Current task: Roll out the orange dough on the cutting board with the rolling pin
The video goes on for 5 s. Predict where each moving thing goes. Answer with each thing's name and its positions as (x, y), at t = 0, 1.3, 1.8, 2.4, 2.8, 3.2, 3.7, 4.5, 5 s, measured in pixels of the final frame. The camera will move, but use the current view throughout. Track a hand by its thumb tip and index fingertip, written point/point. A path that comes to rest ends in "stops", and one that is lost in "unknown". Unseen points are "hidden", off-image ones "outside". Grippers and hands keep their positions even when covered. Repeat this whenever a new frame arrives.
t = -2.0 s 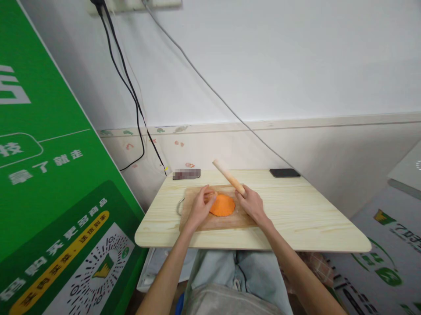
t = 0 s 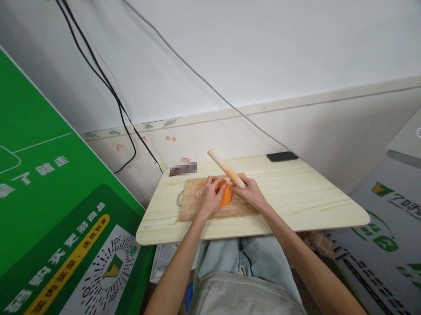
wooden rolling pin: (228, 171) (225, 174) (230, 172) (227, 172) (226, 172) (215, 180) (220, 188) (222, 191) (222, 197)
left hand: (224, 185)/(227, 182) (229, 190)/(227, 186) (232, 190)/(232, 178) (226, 212)/(225, 187) (220, 198)/(219, 179) (191, 175)/(190, 169) (201, 184)/(207, 179) (206, 185)/(208, 188) (206, 195)/(208, 188)
right hand: (233, 187)/(230, 183) (231, 188)/(230, 185) (232, 184)/(231, 180) (231, 183)/(231, 180) (231, 182)/(230, 180) (227, 177)/(228, 183) (232, 179)/(228, 180) (233, 184)/(230, 178) (236, 195)/(232, 184)

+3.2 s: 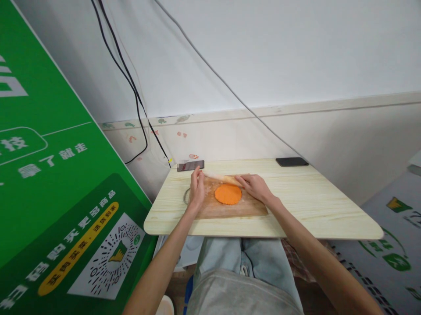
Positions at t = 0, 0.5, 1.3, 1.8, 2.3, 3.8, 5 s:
wooden rolling pin: (224, 179) (227, 188) (229, 191) (229, 197) (229, 200) (229, 189) (229, 190)
left hand: (200, 173)/(199, 166) (209, 182)/(215, 177) (214, 184)/(215, 187) (214, 193)/(215, 187) (214, 197)/(216, 189) (214, 180)/(216, 178) (233, 203)/(230, 188)
right hand: (236, 178)/(235, 184) (240, 180)/(236, 181) (241, 185)/(238, 179) (244, 196)/(240, 185) (245, 201)/(240, 190) (241, 181)/(238, 181) (236, 201)/(227, 182)

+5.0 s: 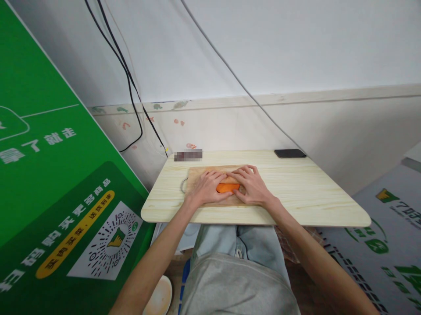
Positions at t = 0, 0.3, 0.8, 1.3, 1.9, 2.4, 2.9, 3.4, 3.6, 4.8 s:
left hand: (230, 192)/(228, 177) (231, 191)/(228, 179) (229, 192)/(228, 179) (231, 192)/(228, 177) (230, 192)/(228, 178) (230, 192)/(228, 179) (231, 189)/(228, 179) (229, 187)/(228, 179) (227, 188)/(228, 178) (213, 174)/(216, 166)
right hand: (234, 190)/(225, 172) (233, 190)/(225, 172) (235, 191)/(224, 171) (233, 190)/(224, 172) (240, 186)/(226, 172) (239, 189)/(225, 173) (236, 188)/(225, 172) (232, 187)/(224, 172) (229, 188)/(224, 171) (236, 173)/(236, 164)

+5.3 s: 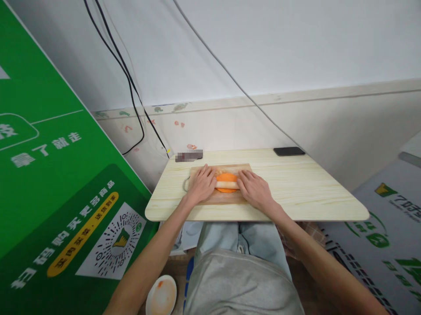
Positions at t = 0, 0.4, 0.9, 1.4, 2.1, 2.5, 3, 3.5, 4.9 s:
wooden rolling pin: (227, 185) (227, 187) (227, 190) (228, 183) (228, 178) (227, 182) (226, 185) (227, 188) (227, 175)
left hand: (214, 177)/(217, 171) (214, 180)/(217, 175) (214, 184)/(216, 175) (215, 173)/(216, 167) (214, 170)/(217, 163) (214, 173)/(217, 166) (212, 178)/(216, 169) (213, 180)/(215, 173) (213, 167)/(216, 163)
right hand: (239, 179)/(238, 173) (239, 184)/(239, 175) (239, 191)/(239, 177) (239, 174)/(238, 169) (238, 169)/(238, 163) (239, 173)/(238, 167) (239, 182)/(239, 174) (239, 185)/(238, 176) (239, 165)/(238, 160)

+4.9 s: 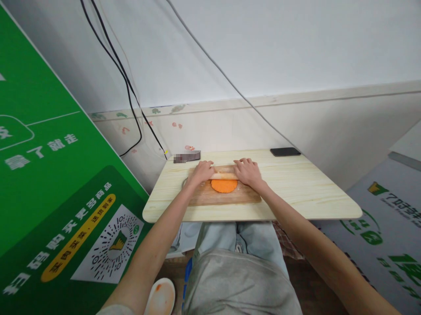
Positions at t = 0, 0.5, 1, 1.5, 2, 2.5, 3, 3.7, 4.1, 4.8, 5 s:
left hand: (211, 167)/(214, 164) (212, 169)/(215, 169) (211, 170)/(215, 168) (211, 169)/(213, 168) (209, 168)/(213, 169) (209, 168)/(212, 168) (212, 168)/(211, 171) (210, 176)/(211, 170) (210, 168)/(209, 163) (209, 163)/(211, 163) (209, 164)/(211, 163)
right hand: (236, 166)/(235, 161) (238, 172)/(237, 165) (238, 177)/(238, 169) (238, 172)/(237, 169) (234, 167)/(234, 164) (233, 165)/(234, 162) (233, 166)/(235, 162) (237, 174)/(235, 167) (235, 166)/(234, 161) (235, 162)/(234, 159) (235, 162)/(235, 159)

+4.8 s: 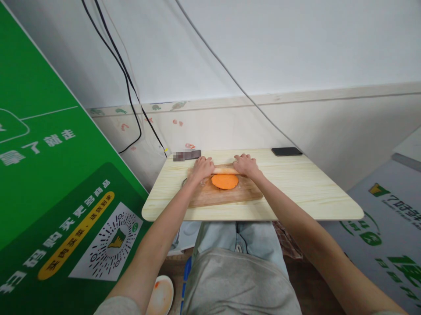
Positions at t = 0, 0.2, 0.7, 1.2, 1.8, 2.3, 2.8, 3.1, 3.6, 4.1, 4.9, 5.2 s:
wooden rolling pin: (225, 171) (225, 170) (224, 173) (223, 178) (223, 178) (227, 158) (229, 165) (235, 167) (235, 171) stops
left hand: (210, 162)/(211, 162) (210, 162)/(211, 162) (210, 166)/(212, 166) (211, 172)/(214, 169) (209, 169)/(209, 163) (216, 174)/(217, 172) (225, 176)/(221, 167) (222, 168)/(219, 163) (222, 166)/(219, 163) (221, 166)/(220, 164) (220, 166)/(221, 166) (216, 164)/(217, 166)
right hand: (236, 161)/(235, 158) (236, 161)/(236, 158) (236, 164)/(236, 162) (237, 170)/(236, 165) (231, 180)/(230, 177) (234, 162)/(236, 159) (236, 168)/(234, 163) (238, 163)/(233, 160) (226, 165)/(222, 162) stops

